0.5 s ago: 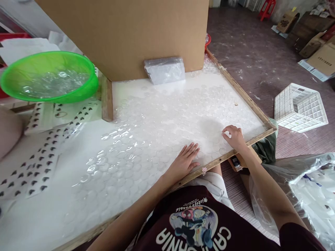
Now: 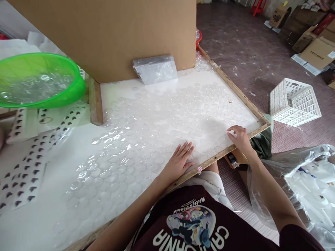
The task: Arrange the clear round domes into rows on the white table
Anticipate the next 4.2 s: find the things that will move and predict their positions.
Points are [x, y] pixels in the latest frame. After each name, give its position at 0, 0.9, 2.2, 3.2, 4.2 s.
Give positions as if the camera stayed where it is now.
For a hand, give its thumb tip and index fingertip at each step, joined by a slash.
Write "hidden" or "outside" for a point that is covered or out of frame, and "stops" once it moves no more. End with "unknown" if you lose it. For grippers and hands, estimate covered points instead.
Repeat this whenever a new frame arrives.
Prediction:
clear round dome: [231, 132] [222, 135] [215, 147] [213, 142] hidden
left hand: [194, 162]/[196, 147] [192, 163]/[193, 148] [207, 158]/[213, 147] [202, 160]/[208, 151] [198, 162]/[201, 151]
right hand: [229, 133]/[228, 132] [221, 135]/[219, 135] [215, 147]/[218, 148] [214, 144]/[211, 142] [221, 142]/[216, 143]

